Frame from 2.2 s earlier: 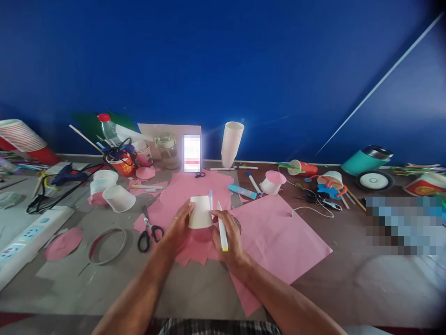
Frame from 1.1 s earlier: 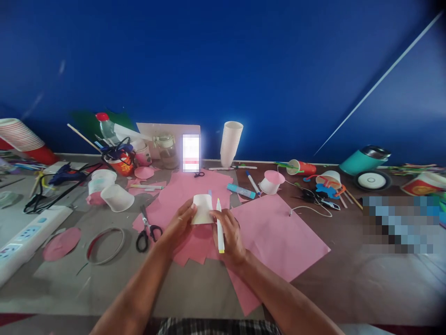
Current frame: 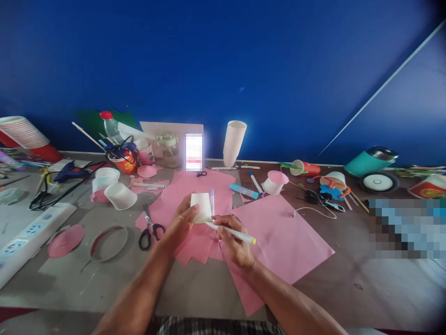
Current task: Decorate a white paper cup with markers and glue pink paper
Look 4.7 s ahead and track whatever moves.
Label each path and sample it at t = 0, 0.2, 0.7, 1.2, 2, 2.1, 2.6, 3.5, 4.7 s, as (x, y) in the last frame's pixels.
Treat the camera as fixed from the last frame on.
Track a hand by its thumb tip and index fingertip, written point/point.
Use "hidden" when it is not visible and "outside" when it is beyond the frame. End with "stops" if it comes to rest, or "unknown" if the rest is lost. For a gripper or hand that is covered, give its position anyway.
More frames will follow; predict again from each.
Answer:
white marker with yellow end: (232, 233) (235, 228) (234, 228) (236, 226) (235, 227) (235, 227) (235, 226) (222, 228) (234, 238)
right hand: (220, 225)/(214, 226) (221, 221)/(216, 225) (220, 221)/(216, 225) (224, 218)/(219, 223) (223, 218)/(220, 224) (222, 219)/(219, 225) (223, 218)/(220, 224) (214, 227)/(211, 212) (222, 231)/(211, 219)

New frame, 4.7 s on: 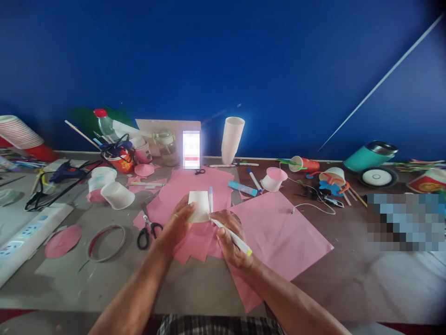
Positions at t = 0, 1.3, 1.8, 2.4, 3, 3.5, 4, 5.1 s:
white marker with yellow end: (232, 236) (230, 229) (232, 228) (233, 227) (229, 223) (223, 230) (228, 235) (234, 224)
right hand: (220, 229)/(209, 217) (214, 223)/(213, 225) (217, 221)/(215, 225) (218, 220)/(216, 225) (218, 219)/(216, 209) (218, 226)/(210, 214) (217, 226)/(209, 212) (222, 216)/(215, 220)

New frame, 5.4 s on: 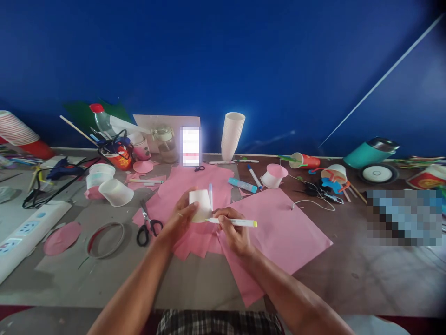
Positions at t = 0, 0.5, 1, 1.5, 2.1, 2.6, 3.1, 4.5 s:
white marker with yellow end: (233, 221) (234, 220) (236, 218) (241, 214) (225, 228) (220, 234) (234, 221) (232, 221)
right hand: (220, 215)/(214, 221) (222, 213)/(216, 219) (225, 210)/(219, 217) (231, 206)/(224, 201) (219, 219)/(210, 209) (215, 220)/(205, 212) (224, 213)/(214, 215) (221, 214)/(216, 218)

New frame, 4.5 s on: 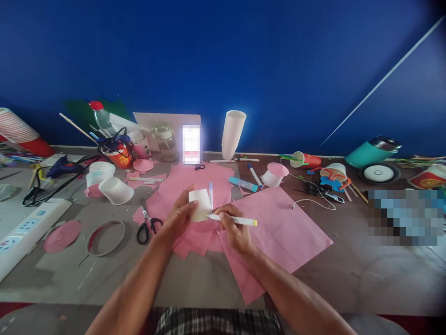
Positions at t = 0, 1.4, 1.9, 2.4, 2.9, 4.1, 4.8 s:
white marker with yellow end: (233, 220) (222, 226) (232, 223) (234, 218) (230, 222) (236, 217) (235, 220)
right hand: (221, 212)/(216, 217) (219, 220)/(209, 209) (222, 215)/(216, 205) (223, 212)/(214, 219) (215, 218)/(210, 223) (224, 211)/(217, 211) (223, 211)/(217, 200)

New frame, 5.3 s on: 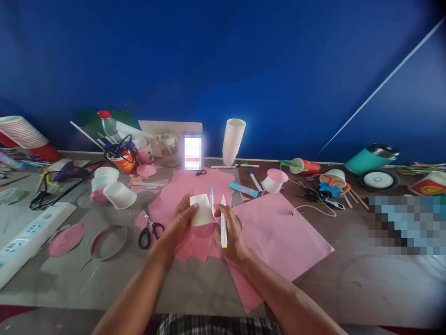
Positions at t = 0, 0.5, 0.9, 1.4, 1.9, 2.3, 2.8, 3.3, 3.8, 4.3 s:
white paper cup being colored yellow: (201, 209) (208, 210) (213, 206) (218, 201) (219, 200) (220, 200) (218, 201) (221, 198) stops
white marker with yellow end: (224, 223) (229, 224) (235, 221) (239, 216) (239, 214) (240, 214) (239, 215) (241, 213) stops
yellow marker cap: hidden (191, 198) (178, 163) (178, 157) (177, 151) (177, 145) (176, 177) (181, 184) (186, 191) (192, 199)
left hand: (200, 203)/(199, 190) (190, 196)/(196, 190) (192, 171)/(188, 157) (206, 152)/(195, 136) (208, 149)/(197, 135) (194, 152)/(187, 139) (190, 180)/(190, 169) (204, 153)/(196, 140) (206, 149)/(198, 136) (188, 187)/(198, 189)
right hand: (218, 225)/(213, 208) (226, 220)/(221, 206) (232, 215)/(229, 203) (235, 210)/(233, 198) (235, 211)/(234, 197) (236, 211)/(236, 197) (234, 211)/(232, 198) (236, 208)/(236, 196) stops

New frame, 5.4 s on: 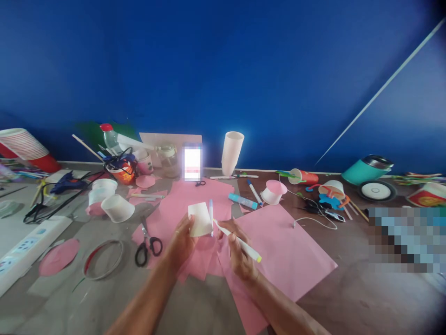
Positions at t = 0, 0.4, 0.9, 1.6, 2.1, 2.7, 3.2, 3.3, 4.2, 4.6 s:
right hand: (232, 236)/(217, 227) (225, 228)/(223, 231) (219, 236)/(216, 241) (219, 236)/(215, 239) (218, 236)/(216, 240) (219, 236)/(216, 240) (220, 234)/(218, 238) (221, 234)/(218, 237) (220, 234)/(218, 240) (225, 229)/(222, 233)

